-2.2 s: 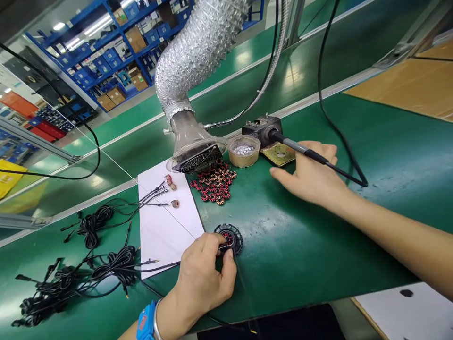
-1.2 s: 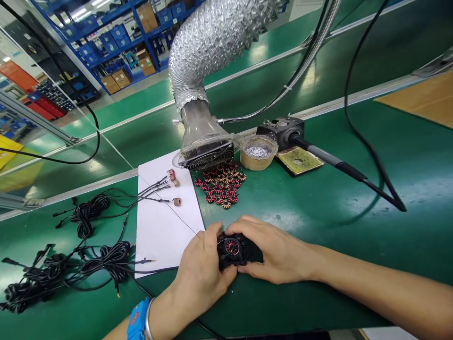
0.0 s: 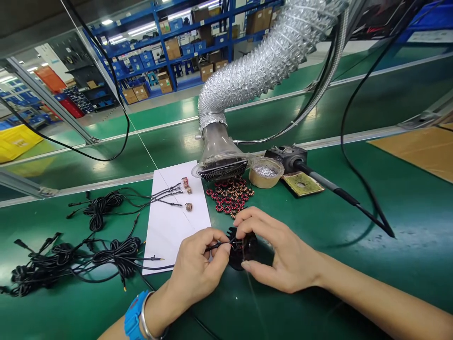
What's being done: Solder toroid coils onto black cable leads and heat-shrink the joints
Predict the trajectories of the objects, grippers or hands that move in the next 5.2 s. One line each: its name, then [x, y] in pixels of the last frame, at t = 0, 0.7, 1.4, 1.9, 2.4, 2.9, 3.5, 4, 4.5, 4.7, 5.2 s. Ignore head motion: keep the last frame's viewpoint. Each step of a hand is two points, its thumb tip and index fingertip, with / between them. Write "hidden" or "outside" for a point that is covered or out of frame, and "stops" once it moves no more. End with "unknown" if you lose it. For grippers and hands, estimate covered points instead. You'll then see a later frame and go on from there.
round black slotted fixture: [242, 248] [244, 252] [240, 246] [240, 245] [240, 248] [238, 246] [241, 251] [244, 257] stops
black cable with leads: [163, 267] [165, 265] [167, 261] [167, 260] [167, 262] [166, 261] [168, 261] [172, 260] stops
left hand: [225, 246]/[229, 248] [227, 247]/[229, 250] [226, 253]/[231, 252] [230, 262]/[236, 260] [226, 253]/[230, 259] [227, 254]/[224, 258] [227, 254]/[232, 254] [231, 255]/[236, 254] [231, 258]/[236, 259] stops
right hand: [250, 261]/[241, 242] [251, 266]/[243, 248] [249, 257]/[238, 230] [250, 257]/[240, 230] [249, 256]/[241, 234] [246, 257]/[240, 230] [250, 266]/[247, 255] [250, 258]/[250, 260] [246, 256]/[247, 262] stops

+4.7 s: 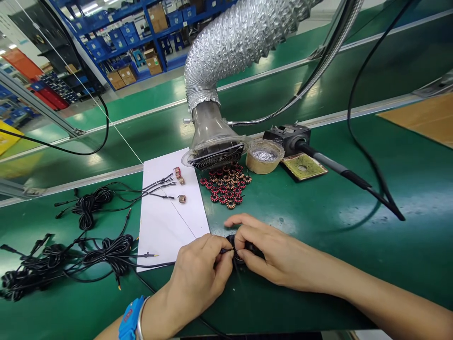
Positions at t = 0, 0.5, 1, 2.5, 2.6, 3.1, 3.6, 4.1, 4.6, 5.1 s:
round black slotted fixture: [239, 253] [240, 251] [243, 249] [244, 247] [243, 247] [245, 247] [242, 245] [243, 246] [241, 242] [239, 242]
black cable with leads: [161, 264] [164, 262] [168, 259] [170, 258] [169, 257] [166, 260] stops
left hand: [226, 252]/[232, 252] [227, 252]/[232, 252] [231, 249]/[236, 249] [232, 250]/[238, 249] [232, 250]/[238, 250] [229, 243]/[233, 244] [227, 247]/[234, 245] stops
right hand: [242, 250]/[244, 257] [245, 250]/[244, 256] [248, 246]/[248, 253] [247, 245]/[247, 252] [246, 245]/[245, 252] [246, 246]/[248, 255] [247, 249]/[244, 256] [245, 245]/[248, 253] [245, 244]/[246, 253] [243, 243]/[242, 248]

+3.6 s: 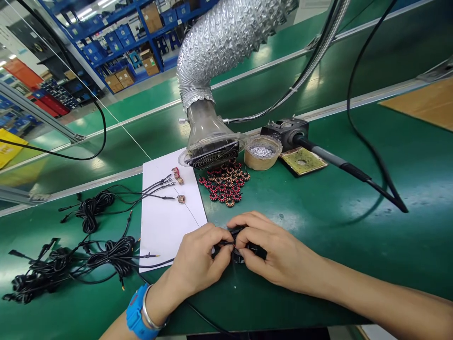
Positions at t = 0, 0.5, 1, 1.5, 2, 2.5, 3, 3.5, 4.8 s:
round black slotted fixture: [241, 244] [242, 244] [240, 240] [237, 240] [238, 242] [236, 243] [242, 246] [252, 260] [261, 295]
red copper-wound toroid coil: hidden hidden hidden hidden hidden hidden [240, 245] [250, 257] [252, 301]
black cable with leads: [162, 263] [164, 263] [165, 261] [164, 262] [164, 265] [163, 266] [163, 266] [163, 268] [164, 277]
left hand: [226, 246]/[233, 243] [229, 244]/[231, 243] [230, 249]/[234, 247] [228, 247]/[232, 246] [225, 248]/[231, 247] [226, 249]/[232, 248] [229, 249]/[233, 244] [234, 258]/[238, 261] [237, 289]/[242, 292]
right hand: [245, 247]/[243, 254] [244, 243]/[246, 251] [244, 242]/[245, 251] [241, 241]/[241, 246] [240, 244]/[240, 246] [241, 244]/[236, 245] [252, 262]/[232, 234] [257, 269]/[244, 253] [258, 287]/[254, 297]

